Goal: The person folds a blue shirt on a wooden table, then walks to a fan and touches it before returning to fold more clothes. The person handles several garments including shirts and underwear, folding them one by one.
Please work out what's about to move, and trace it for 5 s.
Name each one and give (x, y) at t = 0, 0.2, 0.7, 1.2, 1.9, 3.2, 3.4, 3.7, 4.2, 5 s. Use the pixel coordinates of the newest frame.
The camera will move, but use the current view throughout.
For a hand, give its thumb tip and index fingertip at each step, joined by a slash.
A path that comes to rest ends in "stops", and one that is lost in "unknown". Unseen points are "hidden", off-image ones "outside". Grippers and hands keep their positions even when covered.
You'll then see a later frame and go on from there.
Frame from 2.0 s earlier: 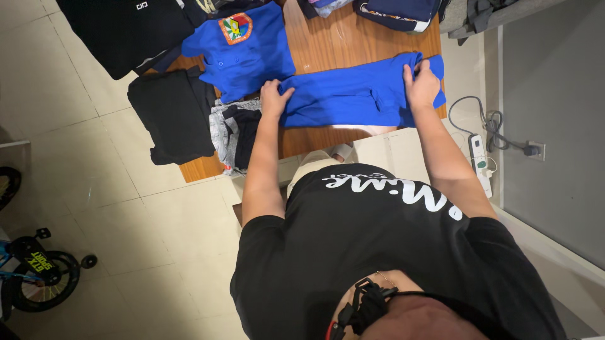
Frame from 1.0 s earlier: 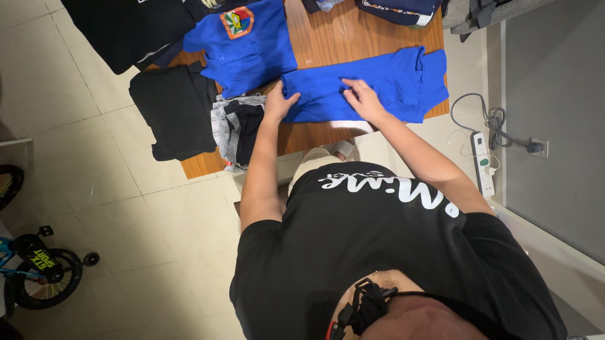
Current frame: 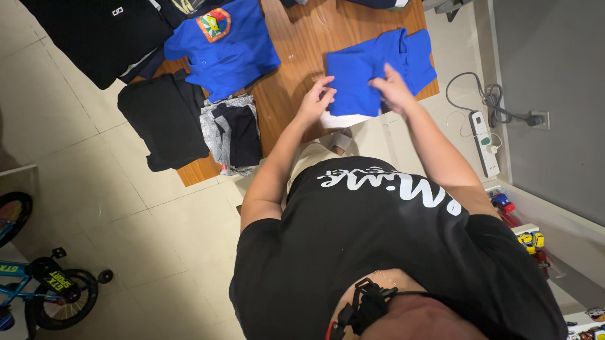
blue polo shirt with crest: (378, 74) (381, 73) (386, 71) (398, 66) (354, 67) (231, 51) (230, 50) (229, 51) (249, 47) (249, 47)
left hand: (334, 93)/(333, 79) (329, 88)/(329, 81) (357, 96)/(348, 88) (380, 110)/(380, 92) (317, 73)/(344, 74) (190, 59)/(169, 43) (186, 41)/(170, 20) (191, 43)/(178, 30) (189, 39)/(175, 23) (386, 68)/(404, 76)
right hand: (371, 84)/(370, 70) (407, 70)/(409, 50) (382, 86)/(385, 63) (362, 87)/(384, 67) (387, 66)/(379, 51) (270, 42)/(272, 32) (264, 30)/(268, 9) (250, 22)/(254, 14) (265, 11)/outside (454, 123)/(440, 112)

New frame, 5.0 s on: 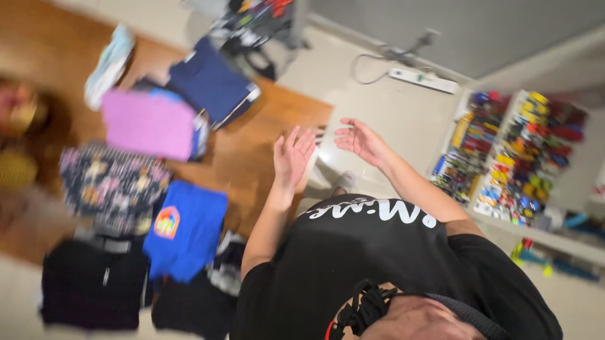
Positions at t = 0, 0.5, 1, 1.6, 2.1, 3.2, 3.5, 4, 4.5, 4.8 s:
left hand: (281, 137)/(299, 127) (388, 114)/(407, 120) (378, 107)/(397, 115) (366, 103)/(386, 109) (363, 107)/(383, 111) (362, 85)/(377, 79) (343, 94)/(356, 85) (293, 82)/(296, 78) (275, 86)/(281, 80) (280, 80)/(285, 74)
right hand: (356, 120)/(342, 122) (451, 151)/(436, 142) (437, 148)/(423, 140) (428, 138)/(414, 131) (427, 142)/(413, 136) (459, 83)/(447, 84) (435, 70)/(424, 73) (367, 41)/(359, 50) (316, 22)/(313, 30) (286, 21)/(283, 18)

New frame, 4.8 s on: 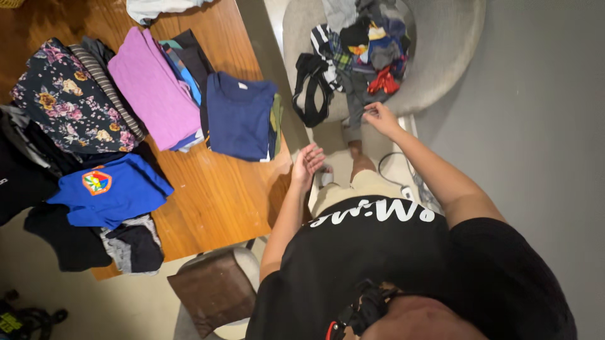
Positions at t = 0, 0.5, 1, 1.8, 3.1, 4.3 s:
bundle of mixed underwear and socks: (350, 61) (350, 61) (348, 69) (352, 70) (338, 65) (337, 51)
left hand: (303, 149)/(315, 144) (332, 107)/(322, 101) (323, 115)/(313, 89) (332, 80)/(317, 75) (337, 69)/(330, 64) (343, 99)/(314, 81)
right hand: (360, 113)/(363, 104) (362, 82)/(358, 47) (374, 90)/(362, 54) (373, 46)/(396, 3) (350, 47)/(348, 48) (376, 72)/(368, 52)

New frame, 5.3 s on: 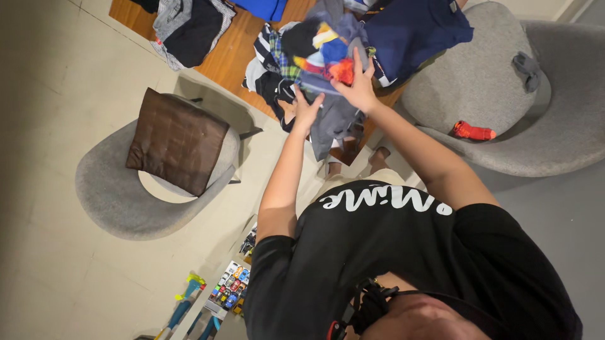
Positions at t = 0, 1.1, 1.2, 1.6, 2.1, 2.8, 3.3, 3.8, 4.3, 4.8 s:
red sock: (474, 131) (474, 131) (474, 131) (465, 135) (461, 137) (501, 77) (488, 65) outside outside (540, 9)
dark gray sock: (527, 70) (527, 70) (527, 70) (527, 70) (527, 70) (533, 80) (504, 61) outside outside (576, 3)
left hand: (324, 92)/(296, 82) (448, 113)/(455, 92) (460, 113)/(467, 94) (480, 90)/(487, 72) (497, 3)/outside (441, 23)/outside (429, 30)/outside (434, 24)/outside (438, 17)/outside (489, 74)/(505, 57)
right hand: (333, 84)/(359, 48) (456, 121)/(474, 113) (457, 130)/(464, 125) (467, 131)/(464, 130) (468, 130)/(465, 129) (507, 75)/(545, 47) (502, 62)/(509, 62) outside outside outside

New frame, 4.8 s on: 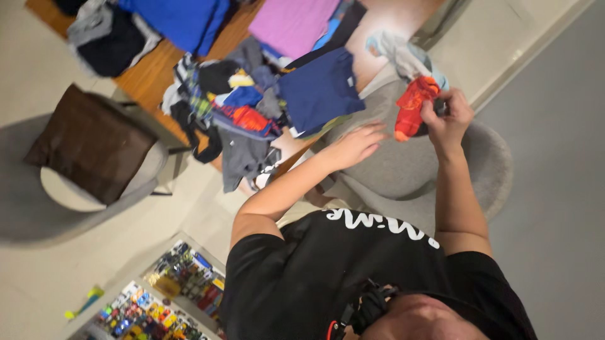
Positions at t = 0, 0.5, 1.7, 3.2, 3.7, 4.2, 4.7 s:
bundle of mixed underwear and socks: (227, 109) (227, 109) (229, 108) (209, 113) (216, 115) (222, 121) (192, 109)
red sock: (414, 104) (256, 123) (240, 117) stops
dark gray sock: (441, 106) (274, 127) hidden hidden hidden hidden hidden
light blue printed underwear: (405, 57) (245, 97) (228, 97) stops
left hand: (375, 148)/(386, 136) (255, 179)/(259, 170) (214, 190)/(217, 179) (157, 74)/(156, 57) (192, 117)/(187, 86) (218, 130)/(215, 105) (185, 116)/(188, 100)
right hand: (427, 102)/(436, 101) (270, 127)/(276, 104) (247, 131)/(256, 102) (250, 162)/(257, 152) (226, 172)/(237, 152) (244, 173)/(256, 159) (243, 154)/(246, 154)

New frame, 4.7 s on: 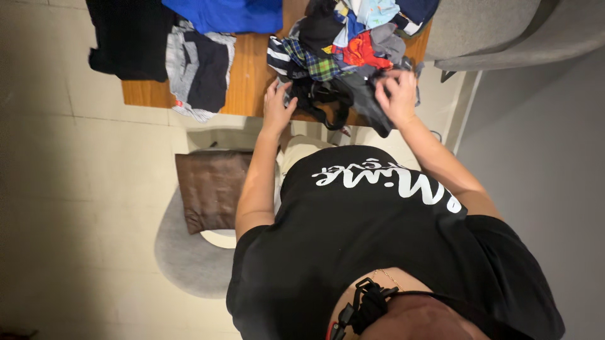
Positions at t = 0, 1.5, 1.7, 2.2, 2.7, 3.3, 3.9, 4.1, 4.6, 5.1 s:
bundle of mixed underwear and socks: (340, 59) outside stops
light blue printed underwear: (372, 12) (310, 59) (303, 74) (318, 81) (321, 72) (326, 53) (326, 66) (321, 54) (295, 42) (273, 22)
left hand: (295, 100)/(289, 84) (305, 77)/(314, 43) (305, 84)/(305, 60) (281, 55)/(280, 64) (299, 66)/(298, 63) (270, 20)/(272, 7) (286, 116)/(282, 104) (298, 102)/(303, 100) (293, 55)/(303, 44) (293, 34)/outside
right hand: (380, 86)/(383, 83) (316, 71)/(317, 43) (317, 83)/(319, 64) (346, 68)/(338, 77) (348, 52)/(346, 66) (378, 46)/(360, 37) (380, 13)/(384, 23) outside (323, 42)/(332, 5) (314, 43)/(323, 8)

